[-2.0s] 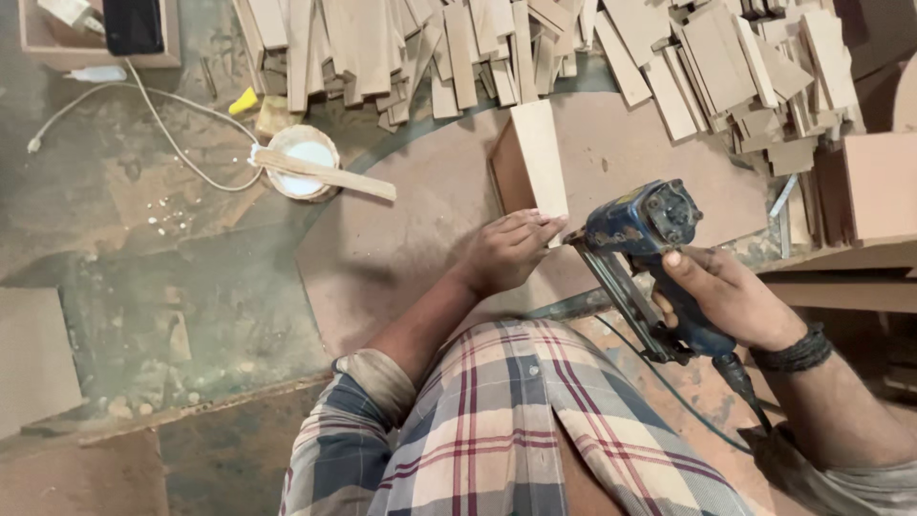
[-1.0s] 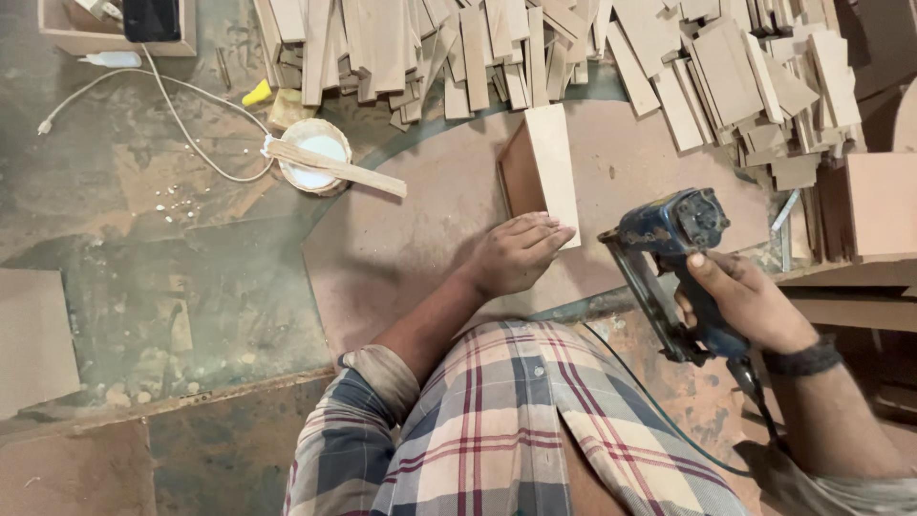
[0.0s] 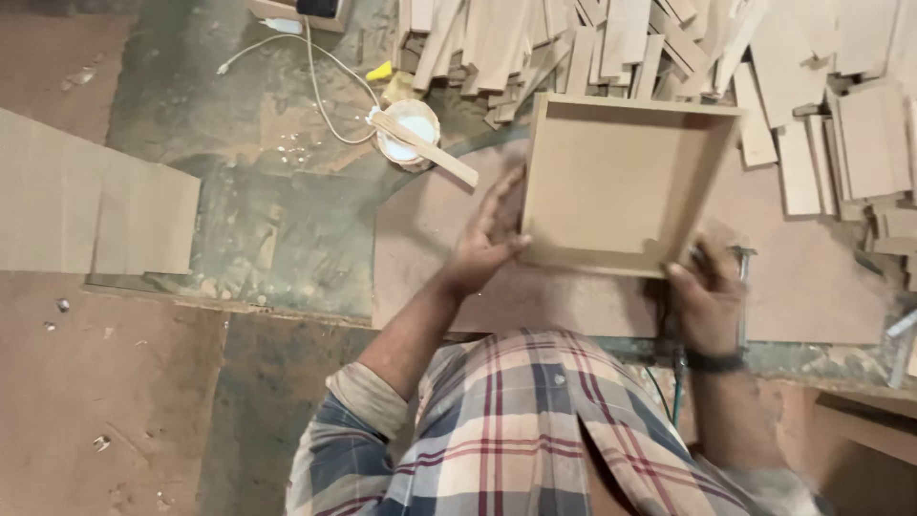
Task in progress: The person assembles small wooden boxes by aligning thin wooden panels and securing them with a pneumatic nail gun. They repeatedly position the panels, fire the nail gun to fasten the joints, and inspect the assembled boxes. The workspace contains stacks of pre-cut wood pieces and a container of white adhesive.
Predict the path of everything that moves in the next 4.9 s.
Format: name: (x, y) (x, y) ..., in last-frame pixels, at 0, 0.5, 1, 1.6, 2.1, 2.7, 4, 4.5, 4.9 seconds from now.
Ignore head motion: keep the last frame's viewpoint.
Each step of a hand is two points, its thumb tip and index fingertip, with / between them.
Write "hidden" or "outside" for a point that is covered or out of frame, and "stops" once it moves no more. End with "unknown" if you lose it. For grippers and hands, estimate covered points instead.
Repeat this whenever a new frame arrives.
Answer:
shallow square wooden box: (622, 186) (614, 212) (567, 193) (572, 202) stops
left hand: (526, 241)/(515, 171) (544, 243)/(540, 193) (547, 258)/(545, 223) (572, 284)/(571, 266) (574, 284)/(573, 273) (566, 284)/(573, 266) (557, 281)/(572, 264) (556, 284)/(567, 271) (569, 284)/(571, 265)
right hand: (665, 261)/(690, 222) (675, 321)/(704, 286) (578, 277)/(578, 238) (592, 286)/(583, 256) (589, 287)/(587, 262) (593, 285)/(578, 260) (579, 280)/(586, 259) (595, 286)/(594, 260) (661, 288)/(728, 249)

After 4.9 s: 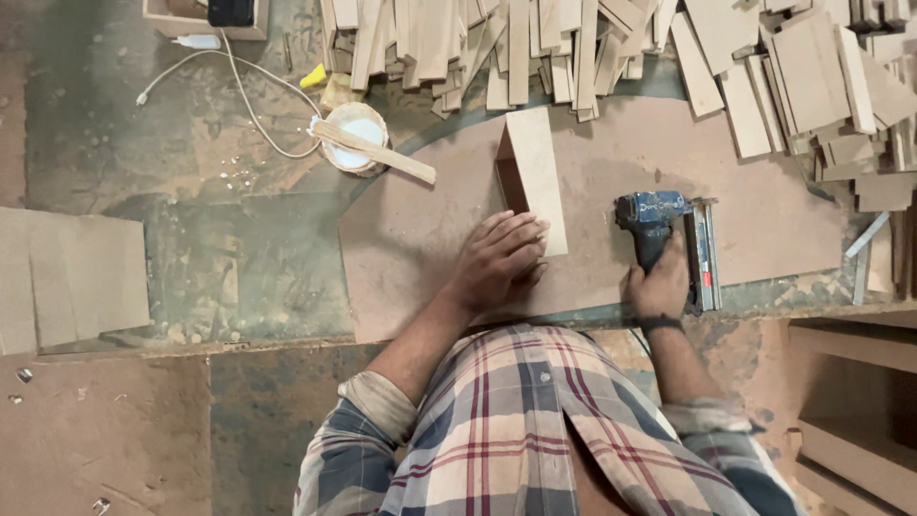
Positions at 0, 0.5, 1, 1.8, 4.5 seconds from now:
blue pneumatic nail gun: (661, 241) (647, 298) (661, 304) (662, 294) (651, 255)
shallow square wooden box: (530, 182) (534, 180) (539, 180) (539, 179) (522, 224)
left hand: (543, 264)/(541, 246) (548, 256)/(548, 245) (557, 276)/(556, 248) (561, 272)/(561, 246) outside
right hand: (632, 250)/(689, 201) (648, 273)/(639, 302) (685, 305)/(668, 343) (684, 286)/(668, 325) (565, 297)/(606, 223)

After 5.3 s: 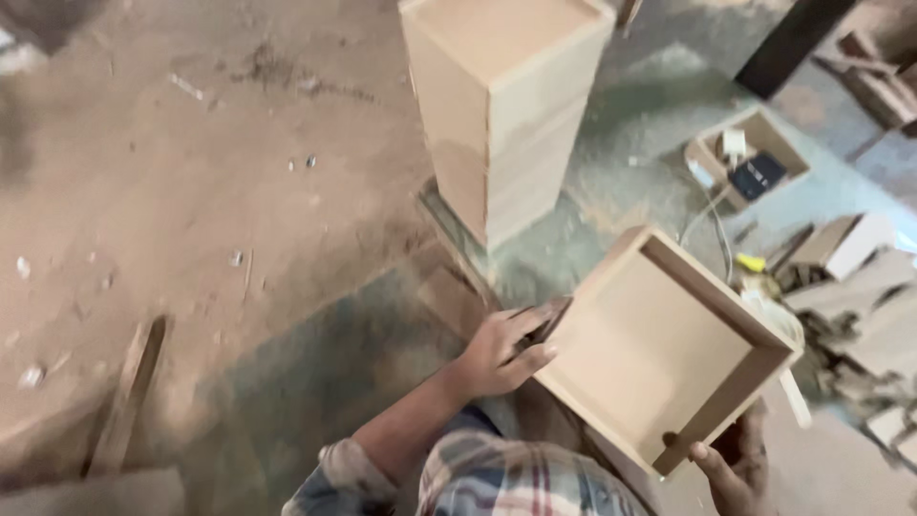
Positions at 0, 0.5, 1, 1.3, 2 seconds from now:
shallow square wooden box: (662, 353) (535, 3) (510, 6) (518, 6) (522, 20)
left hand: (541, 342)/(552, 302) outside (405, 6)/outside (405, 1)/outside (412, 23)/(445, 31)
right hand: (695, 441)/(737, 376) (583, 100)/(623, 50) (520, 130)/(541, 54) (509, 126)/(517, 78) (512, 125)/(546, 74)

